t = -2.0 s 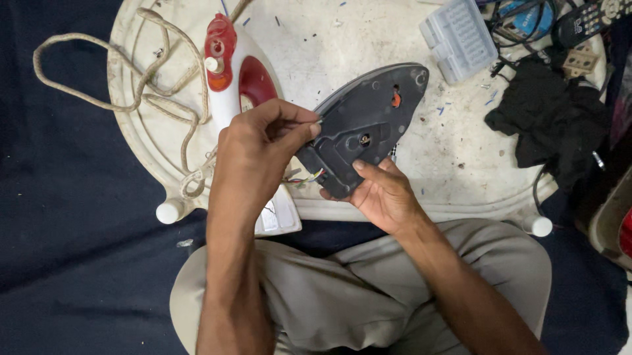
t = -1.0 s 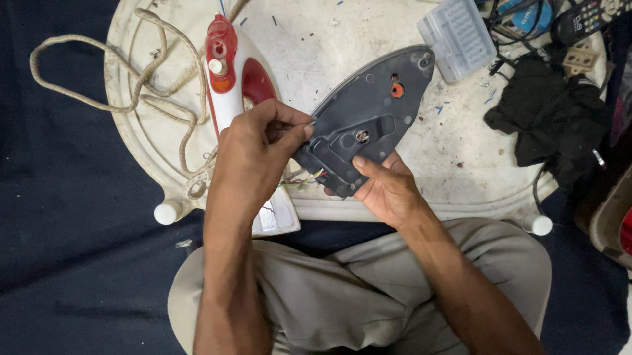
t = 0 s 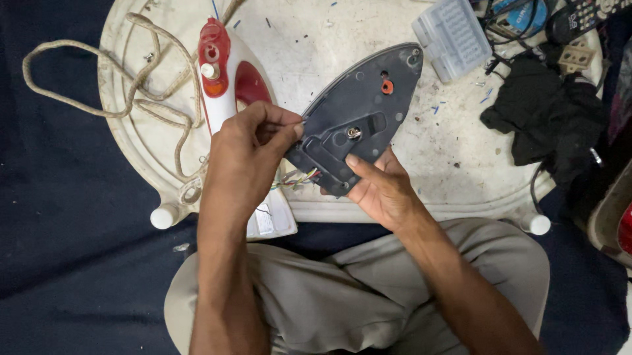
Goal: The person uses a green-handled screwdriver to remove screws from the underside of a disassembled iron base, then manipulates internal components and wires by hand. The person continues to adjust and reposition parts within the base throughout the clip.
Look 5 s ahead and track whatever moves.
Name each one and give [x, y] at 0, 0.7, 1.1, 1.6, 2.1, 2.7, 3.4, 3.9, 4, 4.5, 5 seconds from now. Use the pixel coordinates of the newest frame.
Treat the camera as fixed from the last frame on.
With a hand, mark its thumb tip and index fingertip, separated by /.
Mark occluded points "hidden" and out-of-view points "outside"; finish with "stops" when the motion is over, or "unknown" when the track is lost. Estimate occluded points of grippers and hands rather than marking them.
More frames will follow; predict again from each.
gray iron base: [355, 118] [351, 123] [346, 128] [345, 141] [346, 144] [349, 152] [353, 152] [348, 157] [349, 158] [346, 159] [343, 160]
left hand: [296, 128]/[294, 126] [291, 133]/[287, 132] [288, 139]/[281, 137] [322, 106]/[311, 99] [344, 94]/[340, 87] [352, 106]/[345, 99] [348, 120]/[339, 109] [334, 128]/[326, 118] [338, 122]/[328, 109] [335, 130]/[326, 121] [333, 133]/[326, 122]
right hand: [351, 159]/[351, 124] [344, 165]/[342, 130] [341, 164]/[337, 134] [335, 184]/[340, 146] [330, 194]/[335, 149] [368, 152]/[366, 126] [363, 142]/[369, 119] [379, 125]/[374, 113] [378, 124]/[378, 110] [367, 123]/[371, 111] [368, 126]/[366, 105]

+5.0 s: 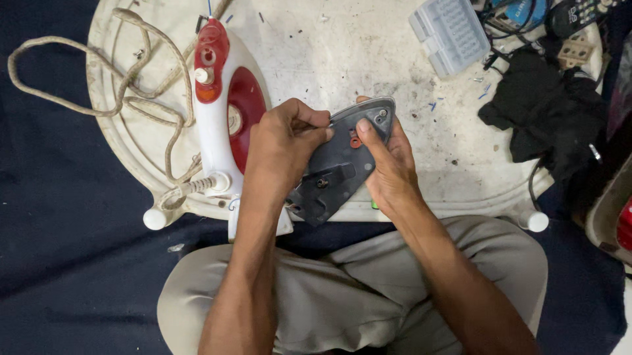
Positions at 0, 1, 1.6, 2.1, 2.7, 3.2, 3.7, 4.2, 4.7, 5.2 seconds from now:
gray iron base: [338, 160] [336, 139] [336, 149] [335, 151] [339, 158] [340, 159] [336, 158] [343, 166] stops
green-handled screwdriver: [374, 204] [374, 204] [374, 204] [374, 204] [384, 186] [393, 170] [384, 153] [367, 121] [384, 115] [385, 114]
left hand: [328, 133]/[321, 122] [379, 187]/[371, 189] [374, 190]/[375, 199] [383, 197]/[388, 191] [410, 206]/[419, 194] [411, 220]/[424, 205] [402, 215]/[430, 198] [352, 129]/[340, 107] [363, 123]/[357, 104] [362, 122]/[355, 105]
right hand: [364, 125]/[362, 104] [371, 117]/[374, 99] [371, 112]/[367, 97] [367, 119]/[371, 108] [372, 126]/[381, 121] [371, 128]/[383, 120] [370, 133]/[382, 123] [357, 127]/[363, 111] stops

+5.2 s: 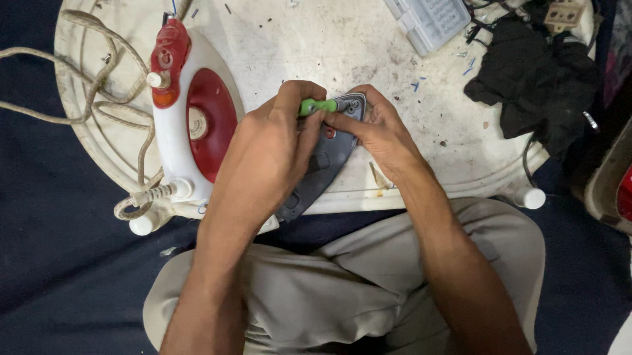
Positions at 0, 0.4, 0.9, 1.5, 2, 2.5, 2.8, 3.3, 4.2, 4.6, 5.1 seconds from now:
gray iron base: [324, 158] [325, 159] [333, 159] [321, 177] [311, 189] [304, 195] [300, 198] [306, 185] [291, 156] [301, 160] [291, 194]
left hand: [322, 112]/[314, 94] [323, 112]/[315, 95] [318, 137]/[332, 104] [343, 115]/[342, 115] [340, 125]/[342, 116] [340, 132]/[341, 126] [348, 119]/[345, 106] [344, 128]/[340, 120] [329, 114]/[329, 107] [328, 126]/[327, 109] [330, 129]/[332, 118]
right hand: [330, 118]/[338, 102] [329, 118]/[337, 102] [333, 119]/[337, 101] [339, 111]/[334, 106] [331, 115]/[335, 96] [331, 125]/[336, 104] [331, 125]/[335, 103] [333, 118]/[337, 102] [317, 123]/[329, 98] [320, 124]/[333, 87] [321, 121]/[329, 102]

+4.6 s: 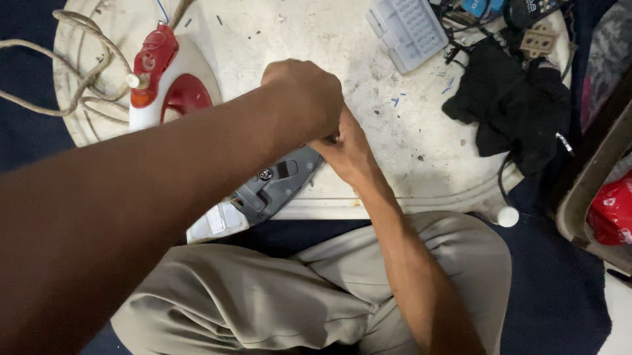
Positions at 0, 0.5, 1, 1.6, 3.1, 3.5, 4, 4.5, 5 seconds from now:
gray iron base: [281, 172] [273, 204] [270, 165] [269, 176] [296, 184] [265, 136] [245, 135] [253, 128] [267, 148]
left hand: [306, 139]/[307, 124] [308, 142]/[310, 132] [305, 122]/[304, 111] [295, 136]/[295, 137] [309, 124]/[307, 119] [321, 145]/[321, 135] [323, 122]/[322, 110] [323, 135]/[320, 119] [318, 133]/[319, 124]
right hand: [301, 137]/[315, 102] [305, 134]/[313, 115] [295, 133]/[311, 111] [302, 144]/[319, 114] [306, 137]/[313, 119] [308, 135]/[317, 120] [306, 129]/[313, 109] [298, 129]/[304, 105] [295, 125]/[304, 102]

